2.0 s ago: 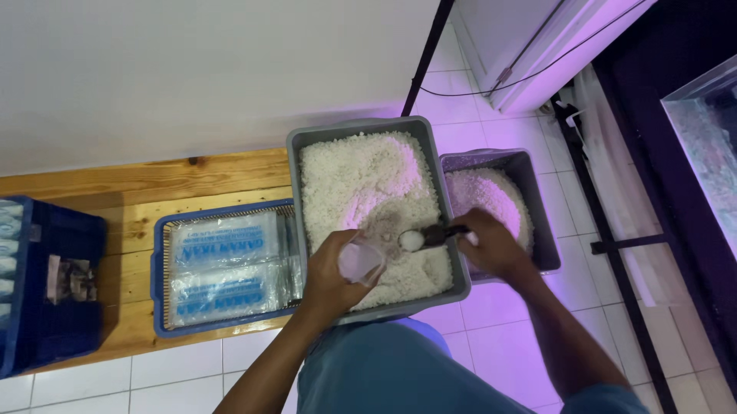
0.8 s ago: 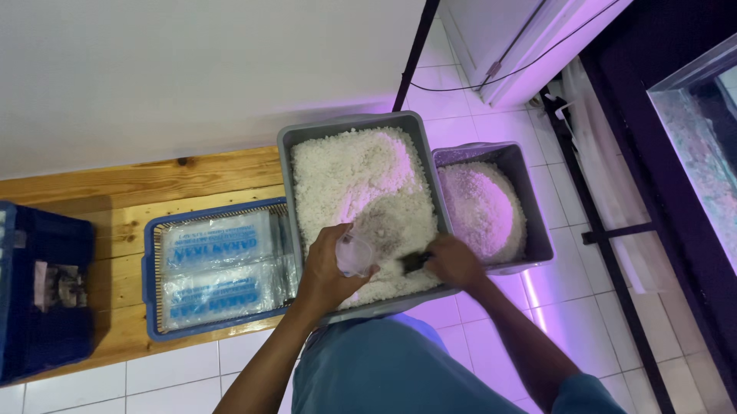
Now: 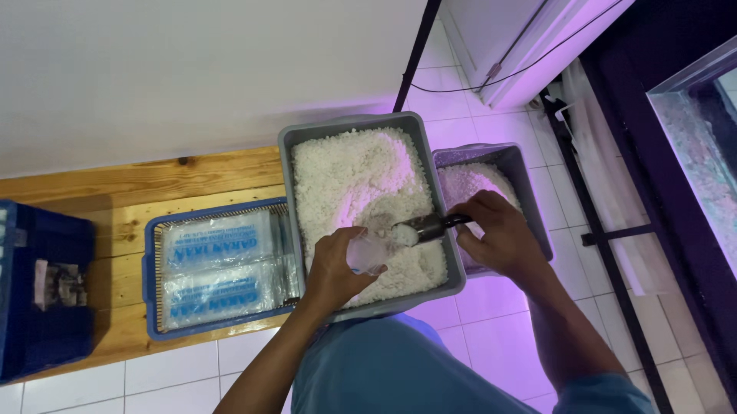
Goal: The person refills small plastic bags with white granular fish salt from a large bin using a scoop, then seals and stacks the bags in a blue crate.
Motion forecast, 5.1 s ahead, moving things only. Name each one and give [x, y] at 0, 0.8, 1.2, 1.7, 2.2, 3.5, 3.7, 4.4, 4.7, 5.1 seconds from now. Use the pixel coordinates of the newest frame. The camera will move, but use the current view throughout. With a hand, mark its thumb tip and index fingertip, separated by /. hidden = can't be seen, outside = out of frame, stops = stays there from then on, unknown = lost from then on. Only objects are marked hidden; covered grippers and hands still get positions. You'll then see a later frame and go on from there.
small dark metal scoop: [427, 228] [410, 238] [394, 255] [415, 227] [426, 221] [390, 241] [401, 234] [395, 248] [427, 229] [387, 243]
right hand: [458, 228]/[453, 216] [430, 243]/[429, 232] [406, 257]/[403, 247] [448, 229]/[439, 212] [455, 226]/[450, 210] [418, 240]/[407, 229] [432, 237]/[420, 222] [410, 252]/[408, 240] [452, 230]/[446, 218] [413, 245]/[402, 234]

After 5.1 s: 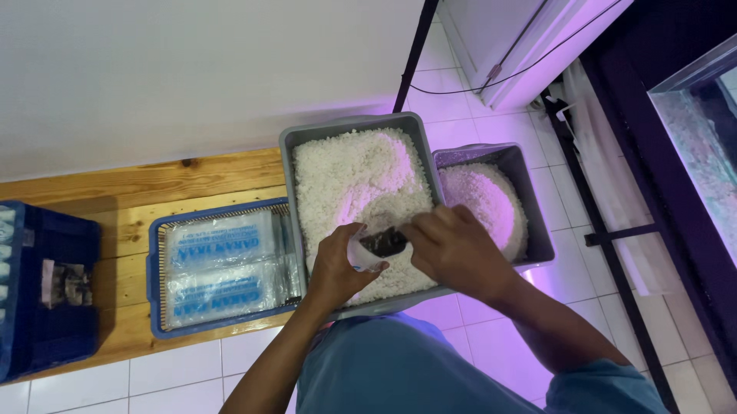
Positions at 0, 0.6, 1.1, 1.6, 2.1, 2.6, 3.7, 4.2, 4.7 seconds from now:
small dark metal scoop: [388, 241] [395, 248] [416, 239] [387, 243] [399, 203] [401, 245] [432, 233] [407, 275] [435, 228]
right hand: [415, 244]/[403, 232] [404, 248]/[404, 241] [437, 239]/[431, 228] [413, 245]/[405, 233] [419, 207]/[413, 195] [420, 247]/[413, 236] [451, 234]/[456, 228] [418, 276]/[420, 271] [460, 232]/[457, 218]

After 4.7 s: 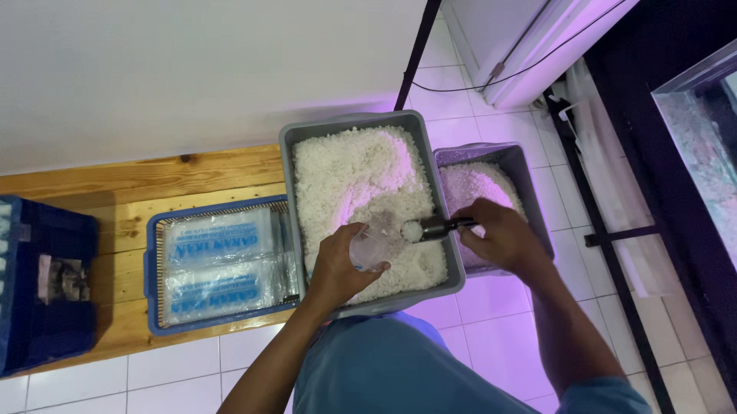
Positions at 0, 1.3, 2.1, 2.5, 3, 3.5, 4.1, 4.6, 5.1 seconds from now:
small dark metal scoop: [434, 228] [400, 254] [395, 241] [399, 234] [403, 242] [400, 237] [414, 223] [421, 244] [398, 254]
clear plastic salt bag with blue print: [372, 244] [367, 249] [365, 251] [366, 250] [366, 250] [367, 250] [347, 259] [339, 265] [354, 258]
left hand: [384, 264]/[364, 227] [383, 266]/[363, 227] [382, 266]/[363, 226] [376, 266]/[361, 230] [378, 267]/[362, 230] [381, 265]/[365, 228] [363, 271]/[347, 240] [359, 277]/[339, 244] [371, 272]/[350, 240]
right hand: [460, 231]/[456, 217] [415, 256]/[411, 245] [425, 243]/[415, 231] [410, 237]/[408, 225] [419, 244]/[413, 233] [425, 238]/[419, 227] [429, 228]/[428, 216] [431, 250]/[433, 239] [417, 256]/[412, 245]

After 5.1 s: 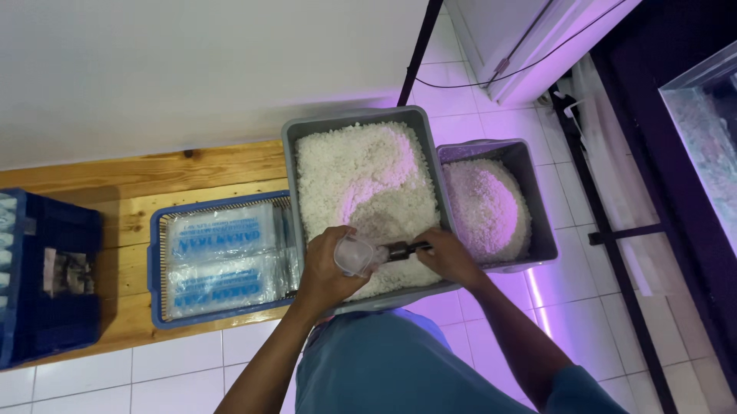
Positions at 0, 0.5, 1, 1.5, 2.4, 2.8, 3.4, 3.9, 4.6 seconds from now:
small dark metal scoop: [400, 251] [406, 233] [413, 202] [395, 244] [396, 234] [436, 257] [402, 261] [422, 223] [418, 241]
clear plastic salt bag with blue print: [356, 254] [368, 247] [371, 243] [364, 248] [367, 246] [368, 244] [367, 245] [373, 242] [372, 241]
left hand: [372, 268]/[352, 236] [380, 262]/[362, 225] stops
right hand: [419, 253]/[414, 242] [430, 241]/[430, 224] [434, 208]/[434, 194] [402, 244]/[398, 236] [421, 235]/[418, 223] [465, 259]/[454, 253] [417, 263]/[412, 252] [452, 224]/[443, 211] [435, 247]/[432, 233]

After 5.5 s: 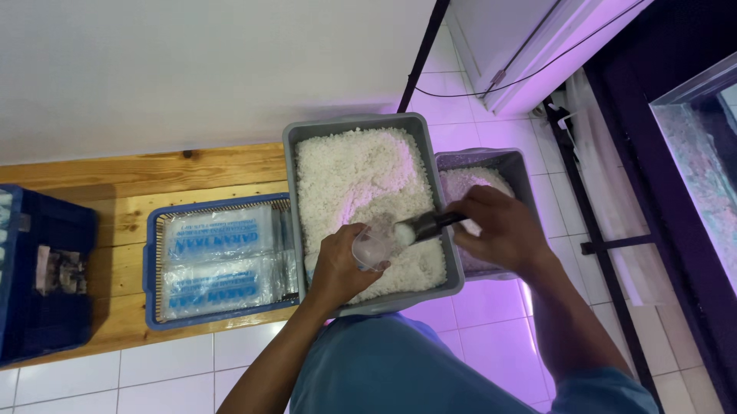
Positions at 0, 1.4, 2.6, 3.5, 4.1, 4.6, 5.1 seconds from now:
small dark metal scoop: [426, 225] [410, 239] [396, 257] [421, 228] [424, 233] [438, 248] [452, 263]
clear plastic salt bag with blue print: [375, 245] [371, 249] [370, 248] [374, 246] [358, 249] [350, 252] [376, 246]
left hand: [385, 264]/[367, 229] [384, 267]/[367, 232] [383, 264]/[364, 230] [382, 264]/[365, 230] [369, 265]/[351, 231] [374, 261]/[347, 228] [382, 250]/[346, 198]
right hand: [456, 229]/[448, 214] [428, 243]/[423, 230] [403, 263]/[402, 250] [448, 230]/[445, 218] [446, 236]/[455, 229] [418, 273]/[417, 251] [380, 288]/[372, 268]

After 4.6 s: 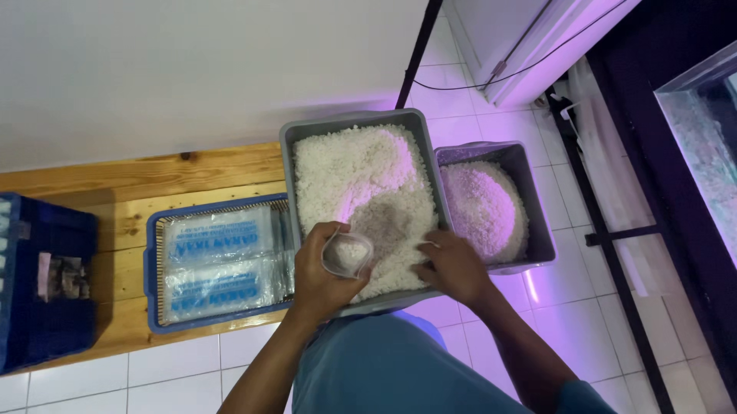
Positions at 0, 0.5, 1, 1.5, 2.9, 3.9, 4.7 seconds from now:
small dark metal scoop: [435, 249] [450, 264] [450, 264] [450, 264] [450, 264] [450, 264] hidden
clear plastic salt bag with blue print: [348, 254] [375, 246] [374, 248] [372, 247] [397, 275] [392, 277] [373, 276]
left hand: [372, 262]/[344, 229] [380, 251]/[342, 198] [382, 259]/[377, 241] [356, 229]/[358, 215] [400, 291]/[393, 264] [393, 295]/[389, 267] [382, 291]/[378, 264]
right hand: [418, 272]/[417, 250] [380, 288]/[372, 267] [371, 286]/[369, 276] [372, 304]/[365, 276] [381, 296]/[384, 254] [383, 290]/[377, 259] [391, 257]/[392, 260]

